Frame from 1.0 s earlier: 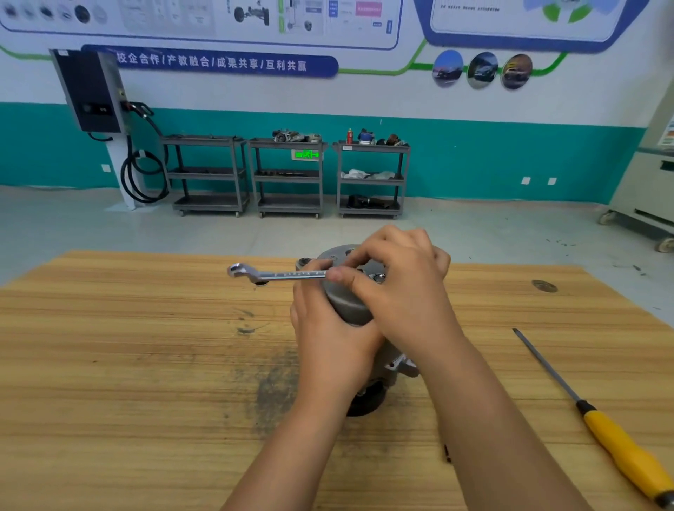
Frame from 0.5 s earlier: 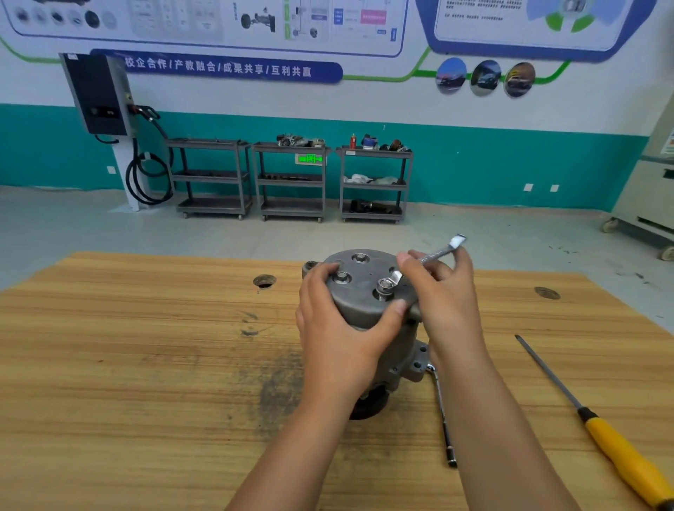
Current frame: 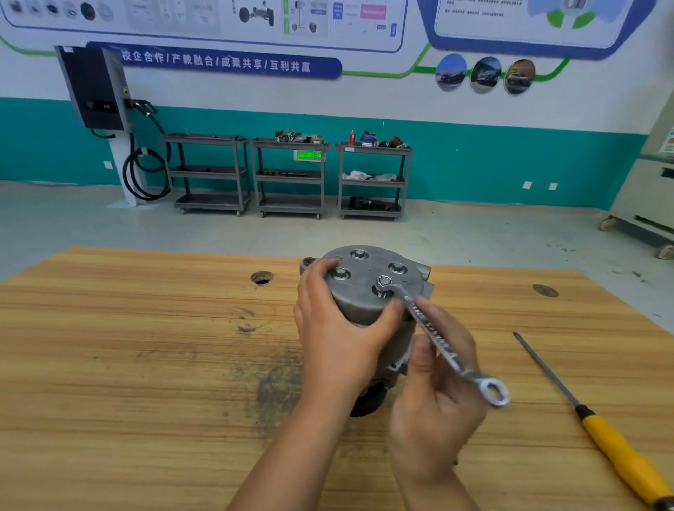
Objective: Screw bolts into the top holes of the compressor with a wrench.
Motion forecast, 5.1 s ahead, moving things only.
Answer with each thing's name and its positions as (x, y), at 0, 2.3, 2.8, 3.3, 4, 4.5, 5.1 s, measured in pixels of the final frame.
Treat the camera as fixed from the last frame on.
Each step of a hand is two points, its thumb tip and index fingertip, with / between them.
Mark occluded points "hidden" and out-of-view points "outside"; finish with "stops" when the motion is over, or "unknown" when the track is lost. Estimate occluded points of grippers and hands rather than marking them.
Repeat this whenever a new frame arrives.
silver double-ended ring wrench: (434, 333) (302, 304) (390, 249) (458, 317) (351, 250) (461, 288) (316, 268)
right hand: (426, 327)/(428, 295) (312, 288)/(288, 286) (377, 252)/(385, 243) (407, 290)/(418, 280) (343, 242)/(354, 246) (415, 266)/(445, 259) (328, 256)/(332, 261)

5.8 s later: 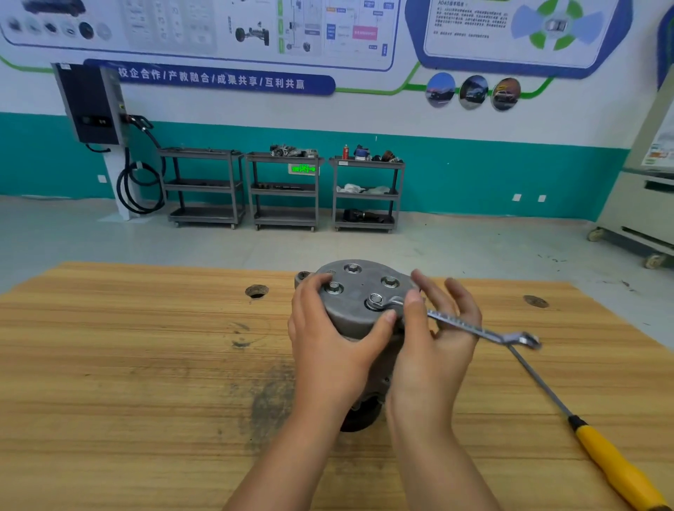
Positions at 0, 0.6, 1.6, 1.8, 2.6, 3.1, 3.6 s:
silver double-ended ring wrench: (453, 321) (305, 290) (426, 351) (326, 341) (418, 280) (355, 409) (441, 271)
left hand: (397, 318)/(340, 273) (374, 304)/(342, 282) (391, 318)/(338, 274) (363, 306)/(337, 275) (397, 316)/(340, 273) (402, 317)/(340, 274) (397, 317)/(340, 274)
right hand: (411, 290)/(440, 275) (322, 277)/(336, 286) (391, 324)/(395, 307) (345, 333)/(343, 303) (389, 266)/(416, 262) (330, 358)/(331, 348) (451, 218)/(424, 241)

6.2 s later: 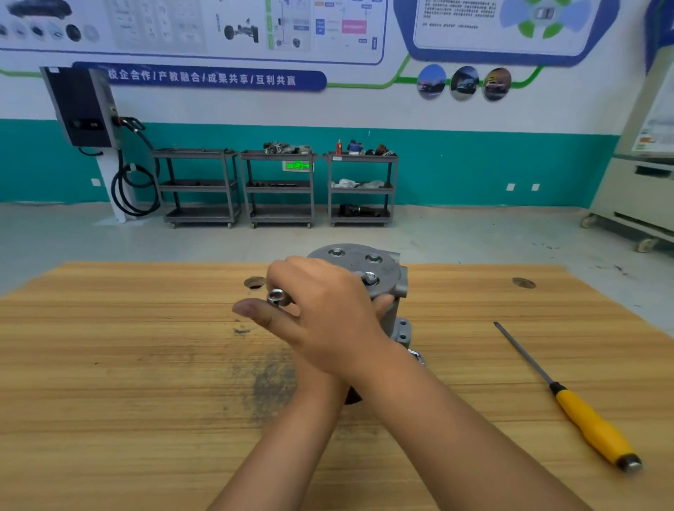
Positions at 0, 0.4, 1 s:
silver double-ended ring wrench: (311, 290) (336, 300) (469, 379)
silver hex bolt: (370, 277) (357, 276) (339, 275)
right hand: (239, 294)/(279, 297) (276, 296)/(316, 288) (470, 368)/(462, 368)

